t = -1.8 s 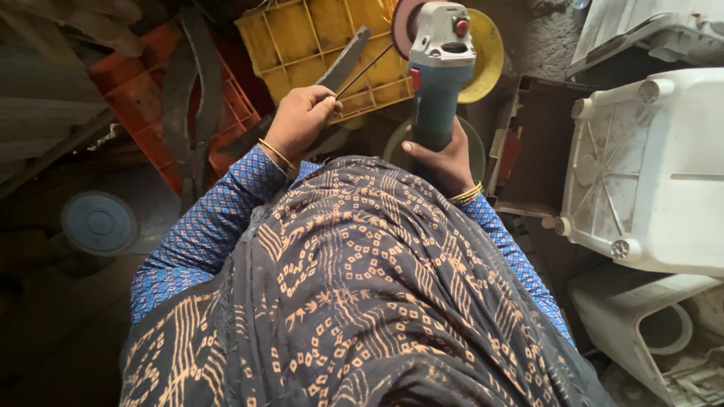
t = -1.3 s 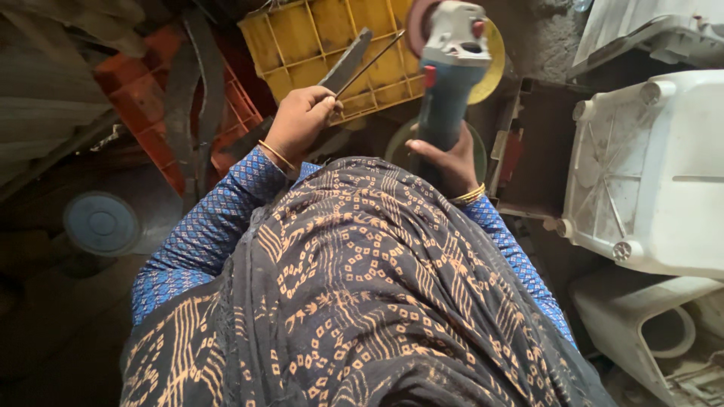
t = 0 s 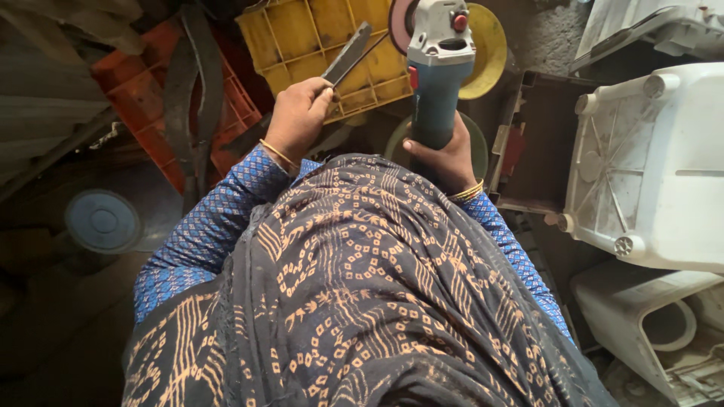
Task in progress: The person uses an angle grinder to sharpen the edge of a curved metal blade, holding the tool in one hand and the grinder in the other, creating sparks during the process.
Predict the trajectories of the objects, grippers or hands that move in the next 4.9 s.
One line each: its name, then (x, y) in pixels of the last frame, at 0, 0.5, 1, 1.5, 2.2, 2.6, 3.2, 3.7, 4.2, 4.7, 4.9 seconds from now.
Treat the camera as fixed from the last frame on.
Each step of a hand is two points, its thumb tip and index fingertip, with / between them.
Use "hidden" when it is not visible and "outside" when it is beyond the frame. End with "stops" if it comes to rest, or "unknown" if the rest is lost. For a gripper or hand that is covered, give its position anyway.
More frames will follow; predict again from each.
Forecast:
blue and silver angle grinder: (438, 75) (454, 72) (445, 72) (438, 75) (444, 70) (456, 66) (431, 73) (426, 73) (429, 71) stops
left hand: (328, 93)/(332, 96) (333, 105)/(337, 117) (332, 104)/(339, 117) (331, 93)/(333, 96) (329, 91)/(331, 96) (328, 95)/(332, 100) (328, 88)/(331, 94) (326, 82)/(329, 89) stops
right hand: (406, 145)/(423, 113) (418, 141)/(436, 111) (415, 143)/(432, 108) (410, 144)/(428, 110) (412, 136)/(434, 107) (418, 132)/(440, 103) (410, 137)/(433, 102) (407, 140)/(429, 104) (409, 138)/(430, 105) (411, 137)/(428, 108) (408, 140)/(426, 112)

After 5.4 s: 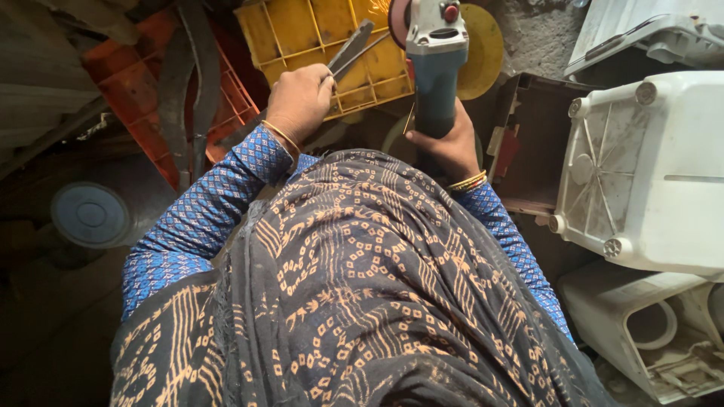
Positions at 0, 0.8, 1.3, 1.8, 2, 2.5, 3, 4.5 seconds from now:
thin curved metal blade: (360, 54) (358, 53) (361, 51) (361, 48) (365, 53) (361, 56) (375, 62) (367, 63)
left hand: (331, 80)/(329, 84) (331, 80)/(327, 84) (332, 78)/(323, 84) (329, 77)/(322, 85) (333, 80)/(326, 86) (335, 80)/(328, 85) (336, 88)/(336, 94) (329, 93)/(331, 100)

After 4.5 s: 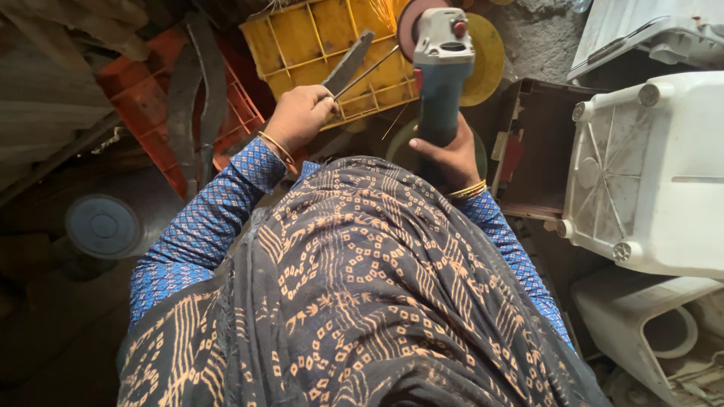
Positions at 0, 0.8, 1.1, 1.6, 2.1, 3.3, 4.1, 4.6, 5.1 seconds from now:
blue and silver angle grinder: (441, 77) (451, 79) (447, 77) (432, 84) (430, 85) (481, 100) (450, 88) (441, 89) (442, 86)
thin curved metal blade: (366, 72) (364, 74) (367, 78) (362, 83) (360, 82) (342, 99) (369, 93) stops
left hand: (330, 102)/(332, 109) (327, 107)/(331, 120) (329, 112)/(332, 125) (330, 107)/(333, 118) (328, 106)/(328, 108) (312, 123)/(320, 138) (336, 126)/(334, 141) (339, 118)/(338, 132) (337, 116)/(336, 130)
right hand: (413, 146)/(429, 117) (418, 146)/(435, 116) (416, 146)/(434, 115) (411, 152)/(424, 119) (409, 152)/(422, 122) (436, 159)/(446, 130) (421, 152)/(434, 121) stops

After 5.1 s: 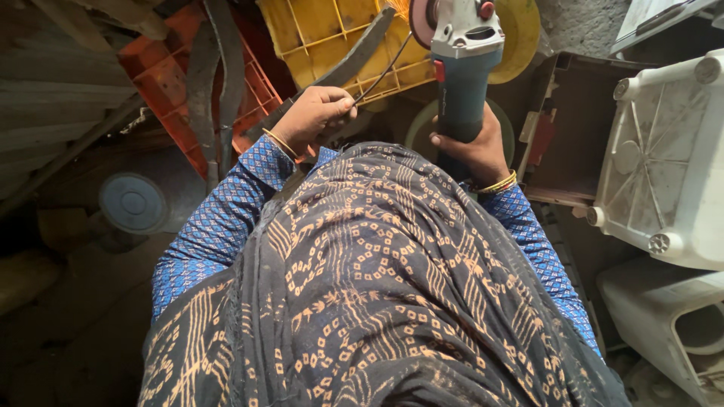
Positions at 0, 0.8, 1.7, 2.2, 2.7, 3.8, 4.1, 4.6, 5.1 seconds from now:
left hand: (351, 103)/(350, 118) (351, 104)/(350, 119) (351, 101)/(350, 114) (351, 100)/(351, 114) (350, 99)/(352, 112) (348, 90)/(346, 91) (349, 91)/(346, 96) stops

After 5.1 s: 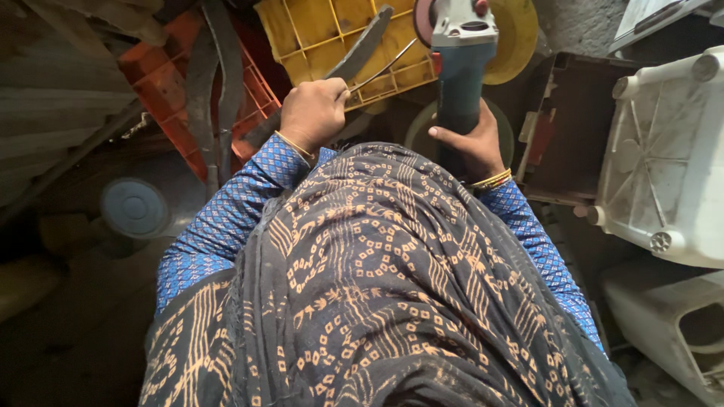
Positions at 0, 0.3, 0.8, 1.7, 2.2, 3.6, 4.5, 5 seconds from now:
blue and silver angle grinder: (462, 63) (466, 66) (453, 77) (454, 74) (459, 67) stops
left hand: (346, 95)/(342, 99) (343, 93)/(341, 93) (349, 94)/(344, 100) (350, 89)/(344, 94) (348, 90)/(341, 93) (345, 84)/(337, 90) (342, 78)/(335, 85) (344, 78)/(336, 85)

